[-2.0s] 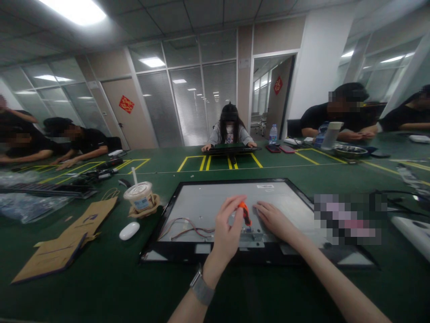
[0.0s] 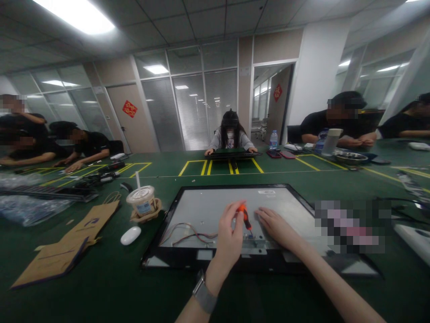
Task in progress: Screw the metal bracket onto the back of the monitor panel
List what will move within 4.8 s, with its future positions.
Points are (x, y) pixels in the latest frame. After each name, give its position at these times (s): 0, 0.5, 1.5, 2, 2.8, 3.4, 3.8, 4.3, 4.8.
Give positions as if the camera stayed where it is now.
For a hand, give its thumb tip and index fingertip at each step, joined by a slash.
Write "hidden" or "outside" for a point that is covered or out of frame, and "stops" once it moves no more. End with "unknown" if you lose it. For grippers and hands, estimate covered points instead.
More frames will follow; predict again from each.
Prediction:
left hand: (241, 211)/(247, 202) (247, 214)/(251, 206) (249, 216)/(249, 207) (243, 215)/(248, 203) (247, 215)/(251, 203) (245, 213)/(250, 202) (244, 213)/(250, 204) (244, 214)/(250, 202) (242, 211)/(249, 204)

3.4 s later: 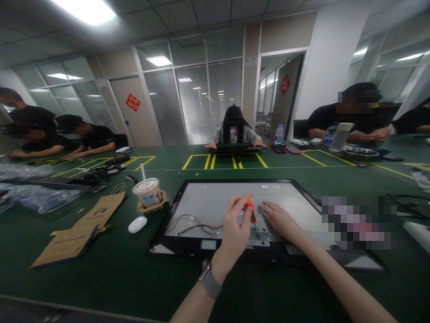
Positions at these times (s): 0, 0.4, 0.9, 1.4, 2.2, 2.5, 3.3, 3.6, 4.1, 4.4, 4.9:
orange and black screwdriver: (253, 216) (252, 216) (253, 216) (250, 214) (253, 218) (253, 217) (233, 208) stops
left hand: (249, 206)/(254, 196) (248, 206)/(254, 197) (248, 207)/(254, 196) (246, 204)/(253, 197) (255, 209)/(257, 201) (251, 208)/(254, 198) (233, 197)/(226, 186) (238, 201)/(233, 190) (238, 200)/(234, 191) (237, 200)/(233, 191) (236, 197)/(235, 196)

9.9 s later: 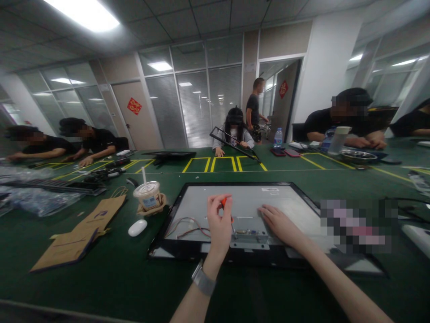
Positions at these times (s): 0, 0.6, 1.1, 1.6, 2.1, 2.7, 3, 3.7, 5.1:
left hand: (228, 198)/(230, 197) (227, 197)/(231, 196) (225, 198)/(233, 196) (226, 198)/(233, 195) (228, 199)/(230, 196) (227, 198)/(232, 196) (229, 198)/(233, 197) (235, 201)/(240, 197) (228, 199)/(234, 196)

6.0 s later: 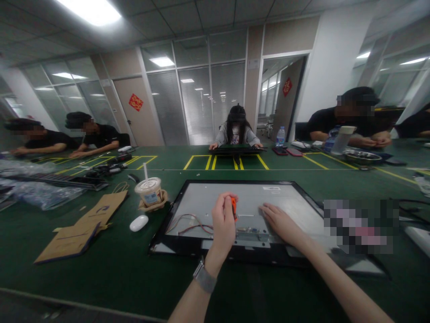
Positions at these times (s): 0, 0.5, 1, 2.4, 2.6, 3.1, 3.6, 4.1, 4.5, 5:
left hand: (228, 196)/(236, 199) (234, 198)/(237, 198) (229, 196)/(237, 192) (234, 199)/(239, 197) (231, 198)/(236, 192) (227, 197)/(234, 191) (228, 198)/(234, 194) (230, 198)/(234, 195) (234, 198)/(234, 194) (227, 197)/(231, 192)

